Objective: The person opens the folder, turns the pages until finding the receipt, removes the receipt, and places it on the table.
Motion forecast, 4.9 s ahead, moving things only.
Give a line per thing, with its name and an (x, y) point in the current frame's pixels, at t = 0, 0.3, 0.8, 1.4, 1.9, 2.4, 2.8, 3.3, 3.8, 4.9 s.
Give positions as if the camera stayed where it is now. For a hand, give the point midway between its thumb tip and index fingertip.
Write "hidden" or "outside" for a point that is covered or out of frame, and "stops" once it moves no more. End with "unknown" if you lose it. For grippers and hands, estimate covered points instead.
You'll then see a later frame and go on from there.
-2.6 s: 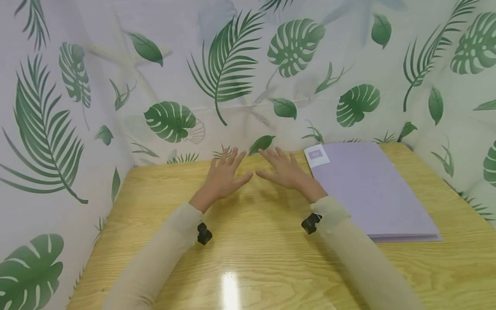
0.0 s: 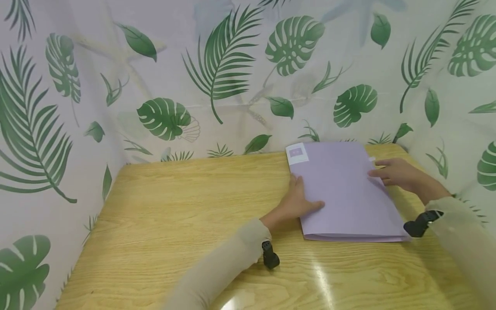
purple folder: (343, 189) (332, 189) (300, 188) (273, 192) stops
left hand: (313, 185) (301, 184) (273, 186) (248, 193) (250, 195) (256, 200) (267, 211) (272, 220) (275, 219) (279, 217)
right hand: (369, 167) (358, 165) (327, 168) (307, 169) (306, 173) (308, 183) stops

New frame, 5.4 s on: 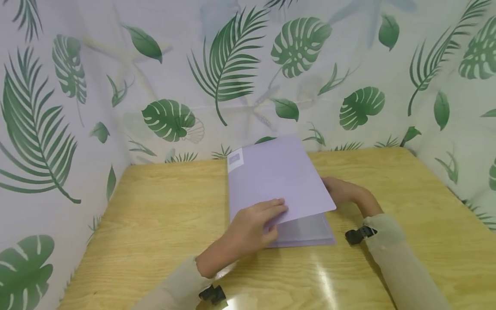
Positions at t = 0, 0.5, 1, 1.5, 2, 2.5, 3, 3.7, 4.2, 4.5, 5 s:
purple folder: (276, 191) (268, 189) (251, 200) (239, 197) (234, 200) (235, 203) (234, 203) (234, 203) (235, 203) (231, 200) (231, 200)
left hand: (286, 212) (277, 193) (239, 167) (202, 175) (177, 199) (182, 213) (194, 205) (203, 199) (210, 197) (227, 188) (267, 198)
right hand: (312, 191) (312, 188) (313, 189) (313, 188) (313, 189) (313, 189) (313, 189) (313, 188) (310, 184) (310, 183) (308, 176)

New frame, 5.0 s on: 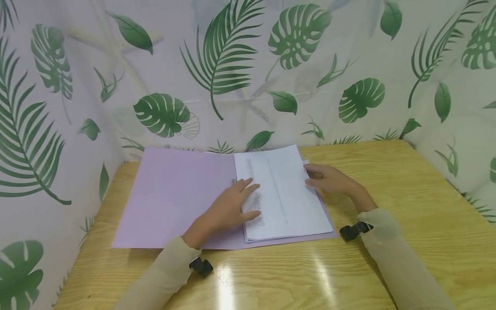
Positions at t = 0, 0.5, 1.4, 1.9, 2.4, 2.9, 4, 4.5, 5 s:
white page with printed table: (277, 192) (277, 191) (278, 191) (278, 190) (278, 189) (274, 187) (260, 190) (243, 188) (224, 188)
left hand: (265, 195) (273, 217) (272, 220) unknown
right hand: (307, 172) (301, 154) (299, 150) (302, 156) (302, 163) (284, 173) (271, 176) (264, 180) (259, 189)

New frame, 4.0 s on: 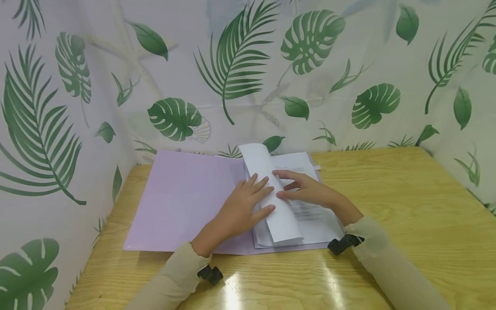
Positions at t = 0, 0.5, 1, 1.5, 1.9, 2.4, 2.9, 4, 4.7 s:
white page with printed table: (270, 195) (253, 193) (234, 192) (228, 193) (224, 197) stops
white page with printed paragraphs: (304, 204) (304, 204) (304, 204) (304, 204) (304, 204) (304, 204) (292, 196) (291, 195) (290, 193)
left hand: (279, 193) (266, 193) (269, 200) (263, 203) (262, 204) (255, 209) (252, 211) unknown
right hand: (281, 181) (275, 185) (269, 194) (282, 178) (297, 165) (309, 165) stops

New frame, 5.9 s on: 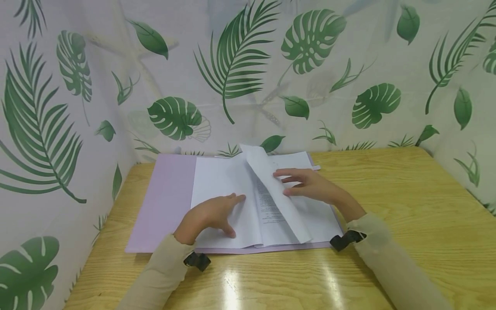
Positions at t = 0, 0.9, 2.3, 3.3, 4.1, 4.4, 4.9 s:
white page with printed paragraphs: (277, 193) (264, 195) (237, 193) (227, 197) (223, 199) stops
left hand: (249, 210) (257, 188) (262, 195) (260, 198) (256, 201) (254, 205) (252, 207)
right hand: (284, 182) (276, 186) (271, 185) (286, 172) (304, 161) (307, 163) (309, 167)

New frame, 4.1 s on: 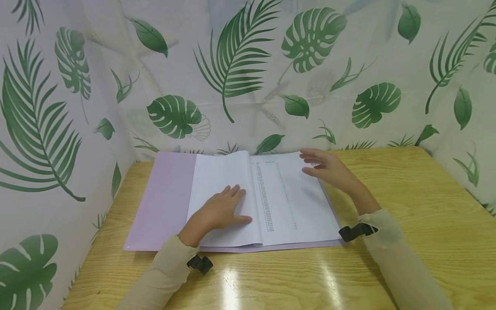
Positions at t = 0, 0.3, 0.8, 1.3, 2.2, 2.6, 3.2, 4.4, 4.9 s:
white page with printed table: (291, 198) (291, 198) (291, 198) (291, 198) (291, 196) (291, 195) (290, 193) (286, 193) (278, 193)
right hand: (304, 160) (307, 162) (309, 166) (310, 169) (311, 166) (313, 162) (309, 166) (308, 174) (293, 174)

